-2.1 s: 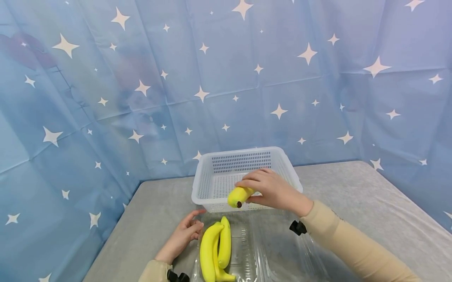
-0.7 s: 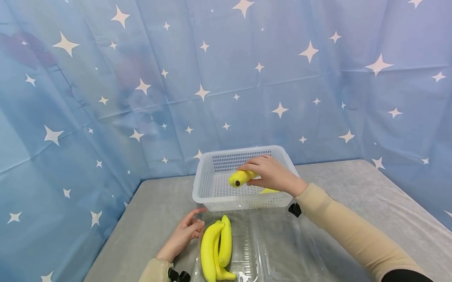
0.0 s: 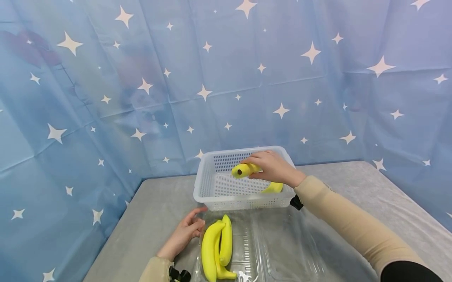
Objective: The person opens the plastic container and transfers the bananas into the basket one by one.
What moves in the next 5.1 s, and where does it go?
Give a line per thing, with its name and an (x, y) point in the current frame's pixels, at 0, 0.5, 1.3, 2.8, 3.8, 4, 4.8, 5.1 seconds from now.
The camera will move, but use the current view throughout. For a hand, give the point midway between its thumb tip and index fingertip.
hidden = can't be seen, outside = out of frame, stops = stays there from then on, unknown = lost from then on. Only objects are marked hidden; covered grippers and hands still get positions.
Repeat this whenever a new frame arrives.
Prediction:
yellow banana: (248, 168) (252, 160) (254, 153) (251, 154) (252, 163) (253, 165) (255, 172) (255, 176)
right hand: (252, 172) (253, 164) (254, 156) (253, 157) (257, 167) (258, 169) (260, 175) (259, 177)

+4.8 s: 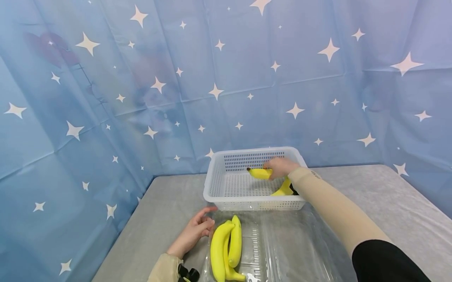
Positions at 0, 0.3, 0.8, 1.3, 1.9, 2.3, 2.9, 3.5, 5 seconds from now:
right hand: (271, 176) (271, 178) (271, 179) (270, 180) (273, 174) (270, 168) (261, 171) (247, 197) (240, 253)

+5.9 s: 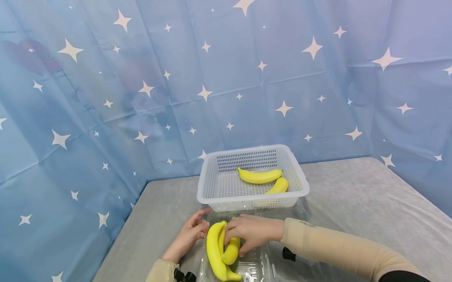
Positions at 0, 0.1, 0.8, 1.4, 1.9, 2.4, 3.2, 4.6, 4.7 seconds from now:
yellow banana: (233, 245) (234, 245) (233, 248) (233, 246) (233, 245) (232, 241) (226, 233) (229, 209) (229, 207)
right hand: (238, 252) (238, 253) (238, 253) (238, 251) (238, 250) (237, 245) (232, 237) (233, 213) (234, 211)

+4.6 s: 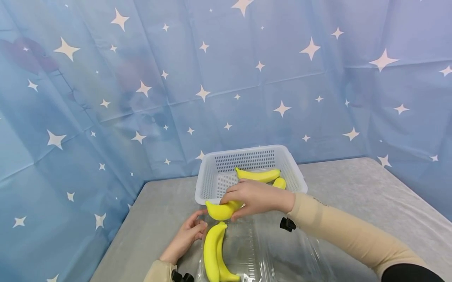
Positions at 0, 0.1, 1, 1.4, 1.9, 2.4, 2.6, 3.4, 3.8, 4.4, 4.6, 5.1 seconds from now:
yellow banana: (227, 210) (227, 207) (234, 184) (236, 178) (241, 172) (244, 169) (245, 168) (246, 168) (249, 173) (252, 181) (254, 184) (255, 187)
right hand: (232, 214) (232, 212) (239, 189) (240, 184) (244, 180) (246, 174) (247, 173) (249, 171) (251, 175) (255, 184) (259, 188) (258, 188)

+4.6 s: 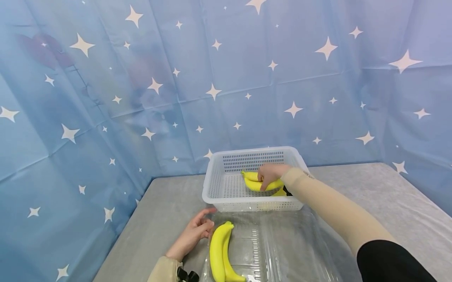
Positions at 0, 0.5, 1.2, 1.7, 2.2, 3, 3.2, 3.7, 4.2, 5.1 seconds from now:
right hand: (268, 189) (267, 189) (264, 181) (259, 175) (242, 200) (225, 250) (228, 252) (229, 255) (230, 253) (232, 252)

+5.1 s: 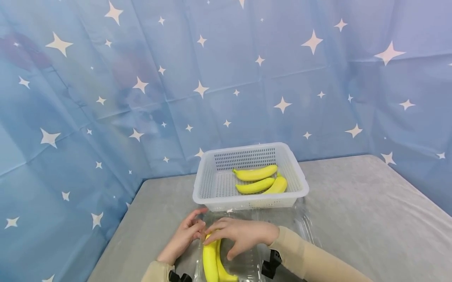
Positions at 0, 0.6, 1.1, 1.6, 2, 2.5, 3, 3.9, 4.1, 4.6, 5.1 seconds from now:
yellow banana: (210, 254) (224, 258) (225, 257) (225, 256) (224, 252) (224, 247) (223, 242) (224, 234) (225, 231) (227, 223) (230, 216)
right hand: (223, 252) (231, 257) (234, 259) (234, 256) (233, 252) (232, 245) (230, 243) (232, 233) (233, 230) (236, 224) (238, 218)

